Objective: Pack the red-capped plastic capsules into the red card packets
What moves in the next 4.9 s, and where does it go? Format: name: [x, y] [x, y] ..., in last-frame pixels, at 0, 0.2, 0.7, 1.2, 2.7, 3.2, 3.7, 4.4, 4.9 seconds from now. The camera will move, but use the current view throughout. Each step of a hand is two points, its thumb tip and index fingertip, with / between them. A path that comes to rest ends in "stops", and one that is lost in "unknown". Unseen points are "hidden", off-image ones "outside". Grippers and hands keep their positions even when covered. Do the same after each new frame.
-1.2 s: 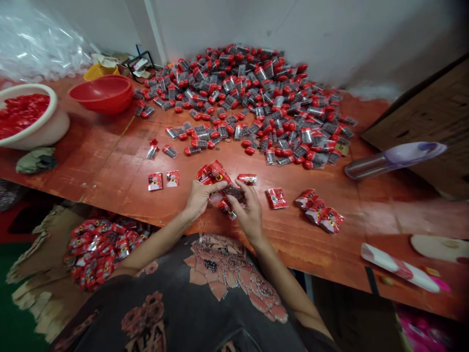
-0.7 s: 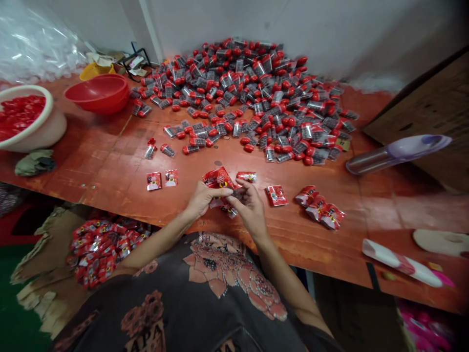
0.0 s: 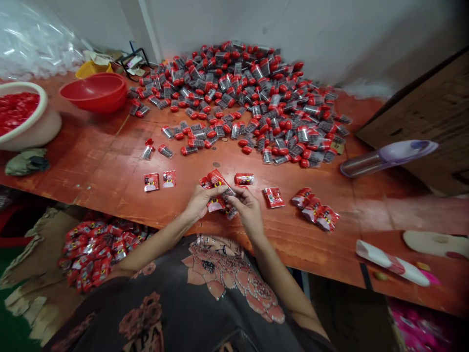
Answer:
stack of red card packets: [208, 186] [207, 181] [211, 186] [190, 193] [137, 155] hidden hidden [179, 165] [177, 166]
left hand: [227, 187]/[222, 186] [230, 189]/[223, 186] [229, 192]/[225, 187] [194, 186]/[194, 175] [143, 155]/[134, 154] unknown
right hand: [229, 196]/[230, 187] [231, 195]/[233, 186] [231, 192]/[228, 186] [258, 144]/[254, 144] [253, 137]/[254, 140] [225, 135]/[228, 131] [172, 145]/[172, 144] [198, 150]/[199, 150] [195, 163]/[193, 155]

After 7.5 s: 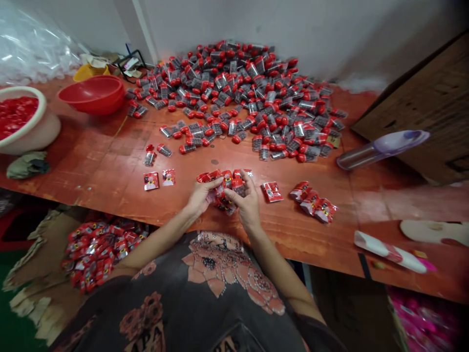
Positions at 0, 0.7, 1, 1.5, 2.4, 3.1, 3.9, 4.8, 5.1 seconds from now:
stack of red card packets: [207, 183] [204, 182] [204, 182] [202, 179] [211, 183] [203, 190] [184, 176] [192, 177] [191, 178]
red card packet: [224, 179] [223, 182] [224, 182] [225, 182] [226, 180] [235, 187] hidden hidden hidden
left hand: [225, 179]/[222, 177] [219, 176]/[216, 176] [219, 177]/[216, 176] [223, 178]/[218, 175] [232, 191]/[226, 183] [215, 185]/[213, 179] [191, 169]/[188, 170] [196, 166]/[195, 167] [197, 167]/[195, 168]
right hand: [225, 190]/[240, 169] [231, 194]/[236, 174] [228, 194]/[232, 185] [233, 193]/[235, 183] [228, 198]/[234, 180] [238, 193]/[242, 187] [203, 154]/[198, 151] [218, 183]/[213, 171] [218, 186]/[217, 174]

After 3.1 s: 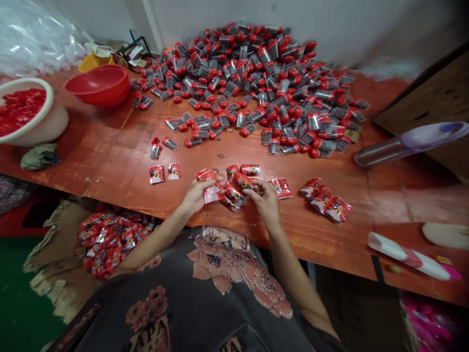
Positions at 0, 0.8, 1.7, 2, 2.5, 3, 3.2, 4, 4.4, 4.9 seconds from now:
stack of red card packets: [208, 184] [188, 169] [197, 171] [196, 172] [195, 170] [195, 170] [196, 170] [203, 169] [205, 173] [205, 176]
red-capped plastic capsule: hidden hidden [216, 168] [217, 170] [219, 177] [223, 179] [223, 181] [225, 181] stops
red card packet: hidden hidden hidden hidden [206, 172] [206, 166] [207, 165] [213, 167] [220, 165] [217, 172]
left hand: [220, 180]/[218, 173] [196, 163]/[193, 163] [201, 160]/[200, 160] [202, 161]/[200, 162] [209, 162]/[204, 164] [215, 173]/[211, 168] [216, 175]/[213, 168] [225, 178]/[221, 174] [225, 174]/[221, 170] [225, 178]/[220, 175]
right hand: [244, 188]/[249, 182] [209, 147]/[203, 143] [223, 177]/[219, 165] [224, 180]/[223, 168] [226, 181]/[225, 171] [227, 187]/[226, 176] [227, 187]/[227, 177] [230, 189]/[231, 179] stops

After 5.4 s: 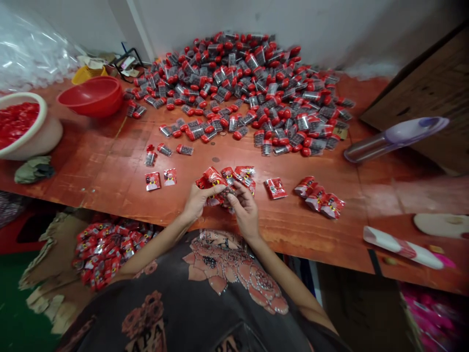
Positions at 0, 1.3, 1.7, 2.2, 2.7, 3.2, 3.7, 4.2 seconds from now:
stack of red card packets: [204, 183] [200, 186] [166, 178] [172, 180] [185, 176] [186, 174] [188, 175] [199, 176]
red-capped plastic capsule: [226, 189] [216, 183] hidden hidden hidden hidden hidden hidden
red-capped plastic capsule: [185, 150] [185, 150] [184, 152] [198, 170] [210, 180] [214, 182] [215, 183] [223, 185]
red card packet: hidden hidden hidden hidden hidden [196, 174] [198, 170] [213, 172]
left hand: [224, 185]/[219, 182] [213, 184]/[209, 178] [173, 168]/[171, 171] [175, 168]/[173, 171] [195, 166]/[193, 170] [200, 168]/[197, 170] [209, 177]/[204, 175] [223, 182]/[217, 179]
right hand: [231, 196]/[232, 182] [216, 188]/[216, 178] [186, 155]/[184, 152] [198, 171]/[194, 163] [215, 188]/[210, 174] [221, 188]/[216, 175] [219, 190]/[215, 177] [227, 191]/[224, 180]

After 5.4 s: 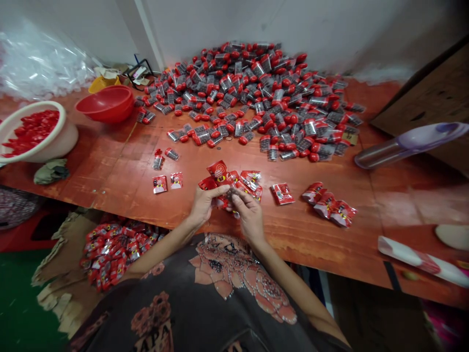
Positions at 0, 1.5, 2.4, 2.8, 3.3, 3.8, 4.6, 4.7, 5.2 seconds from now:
stack of red card packets: [207, 184] [213, 197] [187, 174] [191, 171] [189, 169] [186, 166] [200, 173] [198, 172] [201, 175]
red-capped plastic capsule: [228, 189] [249, 193] hidden hidden hidden hidden hidden hidden hidden
red card packet: [219, 173] [243, 188] hidden hidden hidden hidden hidden hidden hidden
red-capped plastic capsule: hidden hidden [212, 140] [220, 152] [217, 173] [219, 174] [224, 181] [228, 180] [226, 184]
red card packet: hidden hidden hidden hidden [204, 168] [203, 166] [212, 165] [217, 163] [215, 170]
left hand: [229, 185]/[225, 184] [220, 186]/[221, 184] [195, 165]/[192, 167] [197, 158]/[195, 161] [201, 158]/[197, 162] [205, 161]/[199, 162] [222, 175]/[216, 171] [221, 174]/[215, 170] [224, 178]/[218, 176]
right hand: [234, 196]/[231, 187] [250, 193]/[249, 189] [218, 146]/[213, 142] [221, 156]/[220, 154] [220, 177]/[218, 168] [225, 179]/[221, 169] [231, 184]/[229, 178] [233, 184]/[231, 178] [231, 189]/[230, 181]

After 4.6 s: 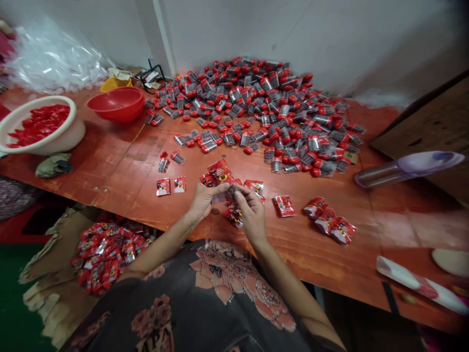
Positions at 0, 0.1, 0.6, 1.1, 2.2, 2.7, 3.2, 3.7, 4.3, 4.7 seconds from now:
stack of red card packets: [208, 180] [206, 178] [209, 181] [209, 190] [202, 187] [203, 188] [202, 195] [214, 216] [211, 218] [208, 213]
red-capped plastic capsule: [231, 189] [235, 188] [232, 192] [231, 193] [228, 199] [228, 201] [228, 212] [236, 218] stops
red card packet: [221, 172] [225, 171] [222, 178] [222, 179] [221, 188] [220, 188] [219, 198] [232, 203] [229, 204] [224, 204]
left hand: [230, 184]/[224, 179] [229, 183]/[223, 178] [232, 186]/[225, 184] [231, 190]/[225, 187] [216, 183]/[213, 188] [216, 183]/[213, 187] [216, 191]/[214, 193] [236, 220]/[231, 220] [235, 221]/[229, 217] [230, 217]/[224, 219]
right hand: [237, 193]/[236, 187] [239, 193]/[238, 187] [237, 198]/[236, 189] [238, 199]/[236, 192] [235, 206]/[233, 192] [234, 208]/[230, 193] [233, 218]/[230, 200] [238, 224]/[238, 207] [235, 225]/[237, 217] [233, 226]/[236, 221]

